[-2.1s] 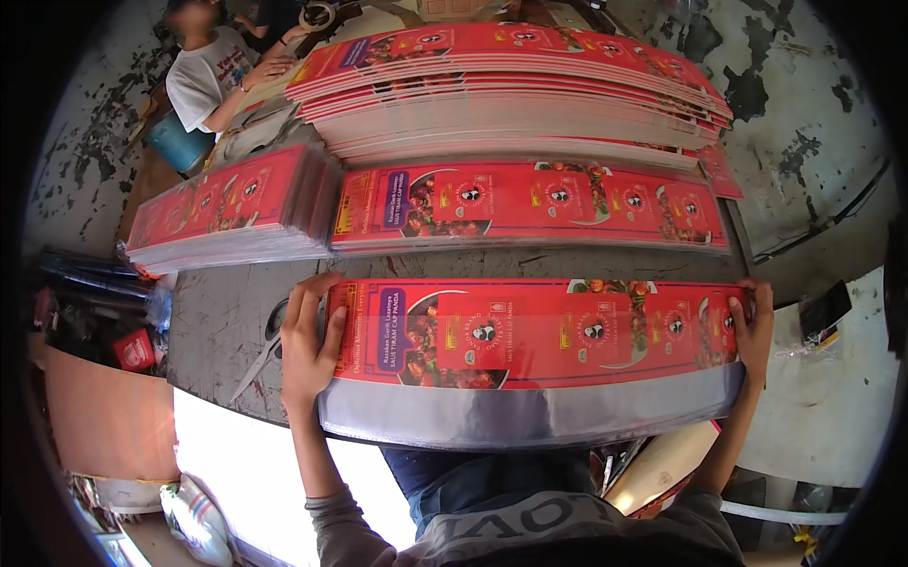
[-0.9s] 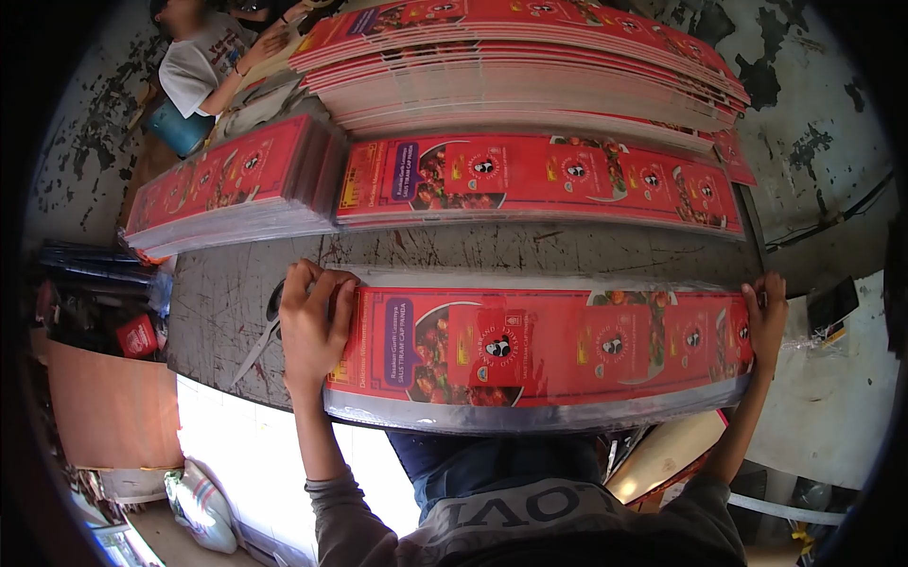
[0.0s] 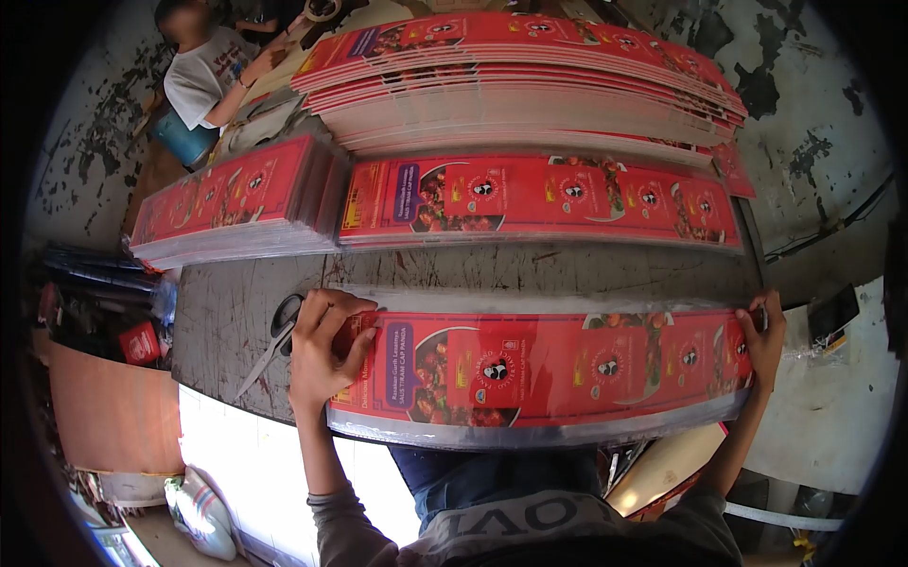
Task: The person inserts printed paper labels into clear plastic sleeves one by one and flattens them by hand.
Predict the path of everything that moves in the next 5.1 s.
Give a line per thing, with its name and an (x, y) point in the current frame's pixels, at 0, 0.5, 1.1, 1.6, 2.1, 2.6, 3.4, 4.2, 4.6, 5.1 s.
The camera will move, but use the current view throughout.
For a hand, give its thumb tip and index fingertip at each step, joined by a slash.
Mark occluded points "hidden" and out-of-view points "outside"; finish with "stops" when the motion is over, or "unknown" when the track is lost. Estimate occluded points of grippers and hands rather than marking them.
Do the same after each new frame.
red printed paper label: (553, 369) (555, 372) (554, 376) (558, 374) (556, 369) (555, 372) (556, 371) (555, 377) (560, 380) (566, 245)
clear plastic sleeve: (553, 371) (555, 373) (554, 376) (558, 374) (556, 369) (555, 372) (556, 371) (555, 374) (560, 377) (566, 242)
left hand: (373, 334)/(367, 311) (396, 351)/(373, 311) (390, 343)/(368, 313) (387, 339)/(364, 314) (377, 347)/(361, 317) (381, 355)/(368, 321) (367, 327)/(347, 316) (359, 321)/(339, 317) (341, 327)/(321, 326) (272, 208)/(261, 201)
right hand: (741, 310)/(757, 307) (739, 307)/(757, 309) (735, 305)/(759, 310) (726, 323)/(752, 309) (712, 330)/(732, 321) (723, 327)/(745, 324) (750, 323)/(761, 315) (753, 313)/(764, 317) (777, 318)/(785, 325) (808, 203)/(809, 215)

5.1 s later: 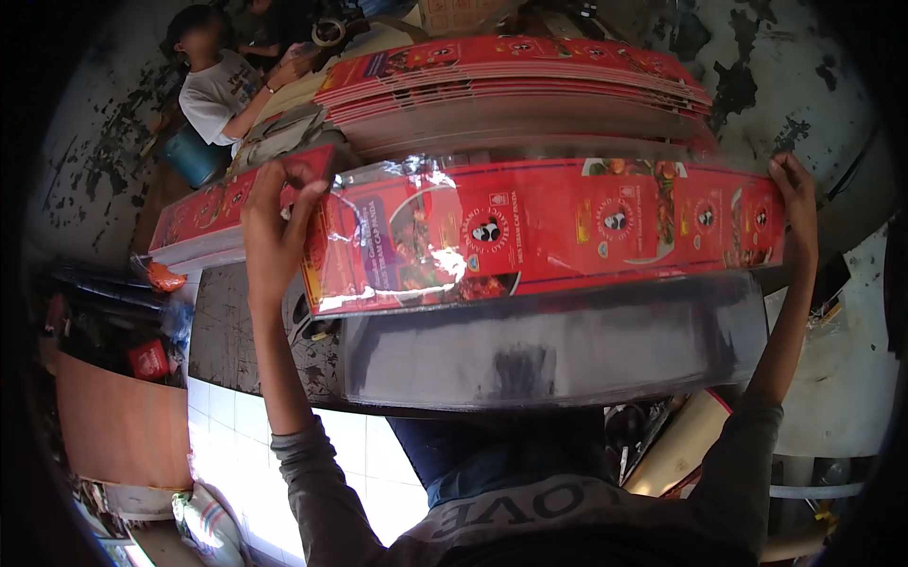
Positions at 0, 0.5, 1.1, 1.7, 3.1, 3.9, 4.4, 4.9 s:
red printed paper label: (553, 224) (525, 194) (524, 188) (516, 172) (519, 178) stops
clear plastic sleeve: (553, 221) (525, 193) (524, 187) (516, 172) (519, 178) stops
red printed paper label: (488, 48) (488, 48) (488, 48) (488, 52) (567, 323) stops
clear plastic sleeve: (553, 347) (553, 347) (553, 347) (553, 347) (553, 347) (559, 369) (551, 373) (547, 374)
left hand: (313, 187)/(303, 182) (407, 247)/(401, 211) (401, 234)/(409, 208) (401, 225)/(405, 206) (360, 335)/(339, 295) (355, 335)/(348, 314) (354, 336)/(353, 321) (357, 333)/(326, 298)
right hand: (771, 167)/(774, 178) (714, 179)/(717, 180) (705, 178)/(713, 178) (573, 74)/(574, 46) (612, 363)/(633, 316) (492, 439)/(493, 352) (646, 343)/(648, 290) (670, 312)/(691, 264)

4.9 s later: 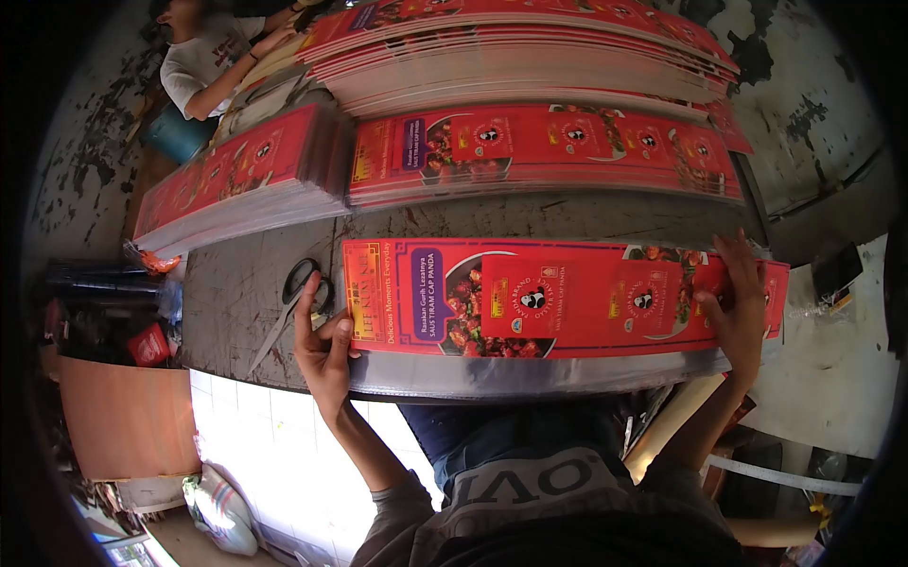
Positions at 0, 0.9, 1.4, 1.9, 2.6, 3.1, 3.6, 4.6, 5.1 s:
red printed paper label: (590, 299) (603, 214) (366, 189) (609, 202) (563, 243) (576, 232) (566, 237) (561, 246) (562, 245)
clear plastic sleeve: (565, 357) (560, 331) (567, 324) (574, 321) (558, 326) stops
left hand: (351, 316)/(314, 277) (380, 316)/(380, 285) (378, 328)/(374, 324) (377, 305)/(360, 290) (342, 287)/(326, 258) (338, 289)/(328, 265) (340, 286)/(324, 261) (340, 289)/(343, 275) (339, 289)/(343, 276)
right hand: (695, 292)/(720, 241) (697, 217)/(720, 174) (509, 173)/(553, 124) (682, 183)/(701, 164) (636, 206)/(658, 200) (659, 202)/(685, 193) (649, 207)/(674, 196) (638, 217)/(661, 207) (637, 217)/(660, 205)

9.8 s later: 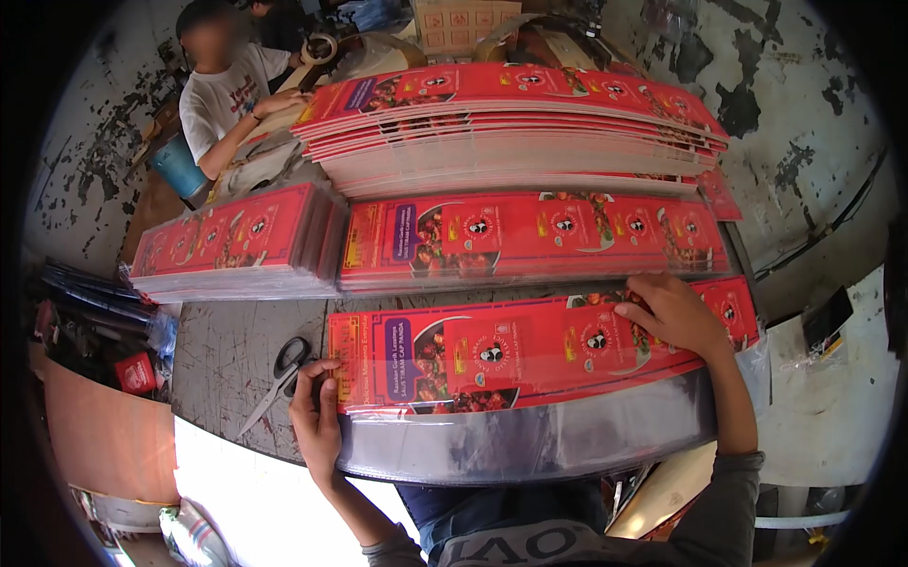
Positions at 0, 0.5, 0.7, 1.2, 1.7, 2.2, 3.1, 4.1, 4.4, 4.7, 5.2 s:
left hand: (329, 378)/(333, 365) (328, 379)/(333, 367) (329, 378)/(333, 366) (329, 378)/(333, 366) (328, 379)/(333, 367) (329, 380)/(333, 367) (329, 379)/(331, 366) (328, 380)/(332, 366) (328, 379)/(331, 367) (328, 377)/(332, 363) (324, 376)/(316, 348)
right hand: (617, 310)/(643, 300) (617, 310)/(643, 300) (617, 310)/(642, 300) (616, 311)/(641, 302) (617, 309)/(641, 301) (616, 310)/(641, 302) (618, 310)/(642, 300) (618, 311)/(640, 301) (617, 311)/(639, 301) (670, 281)/(681, 263) (765, 320)/(763, 311)

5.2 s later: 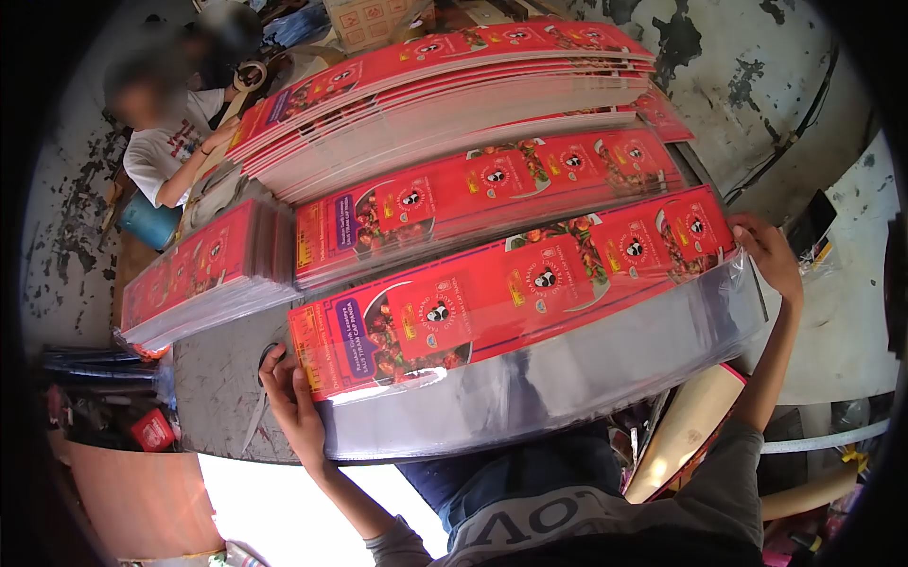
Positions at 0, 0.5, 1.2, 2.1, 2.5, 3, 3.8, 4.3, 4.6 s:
red printed paper label: (490, 295) (482, 298) (503, 283) (506, 270) (507, 273) (504, 274) (493, 285) (486, 293) (487, 294)
left hand: (294, 371)/(282, 347) (392, 334)/(373, 287) (553, 256)/(535, 216) (550, 243)/(527, 215) (549, 247)/(526, 216) (552, 249)/(530, 213) (553, 252)/(542, 203) (561, 260)/(551, 206) (558, 260)/(548, 207)
right hand: (735, 228)/(731, 222) (737, 223)/(727, 236) (743, 237)/(740, 241) (741, 236)/(739, 233) stops

